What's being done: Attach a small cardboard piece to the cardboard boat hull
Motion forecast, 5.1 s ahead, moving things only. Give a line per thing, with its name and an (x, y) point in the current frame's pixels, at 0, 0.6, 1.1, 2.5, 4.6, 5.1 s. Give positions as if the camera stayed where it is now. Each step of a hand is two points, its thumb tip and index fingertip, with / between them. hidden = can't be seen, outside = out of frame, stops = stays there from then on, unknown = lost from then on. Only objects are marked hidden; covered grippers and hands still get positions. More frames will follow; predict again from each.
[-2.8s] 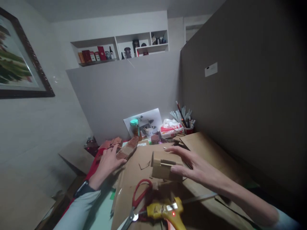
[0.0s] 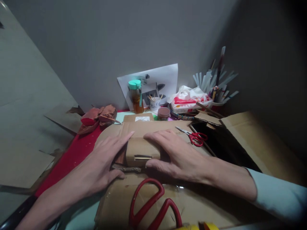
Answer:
corrugated cardboard boat hull: (139, 161) (139, 163) (137, 163) (142, 167) hidden hidden
left hand: (127, 171)/(133, 134) (132, 161)/(135, 139) (133, 165)/(138, 140) (135, 161)/(135, 139) unknown
right hand: (146, 165)/(144, 142) (146, 170)/(142, 143) (146, 175)/(141, 147) (158, 171)/(150, 130) unknown

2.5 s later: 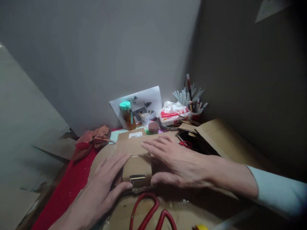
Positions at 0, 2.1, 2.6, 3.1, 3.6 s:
corrugated cardboard boat hull: (138, 183) hidden hidden (132, 186) (127, 183)
small curved cardboard canopy piece: (138, 170) hidden hidden (132, 175) (134, 174)

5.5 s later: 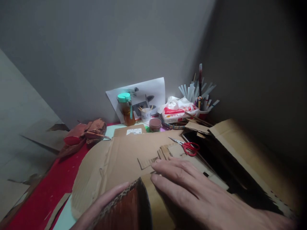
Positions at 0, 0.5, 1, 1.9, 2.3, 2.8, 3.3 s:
corrugated cardboard boat hull: (137, 211) (131, 207) hidden (64, 173) (96, 182) (112, 188) hidden
small curved cardboard canopy piece: (161, 201) (163, 201) hidden (88, 202) (115, 217) outside hidden
right hand: (166, 218)/(148, 179) outside/(143, 175) unknown

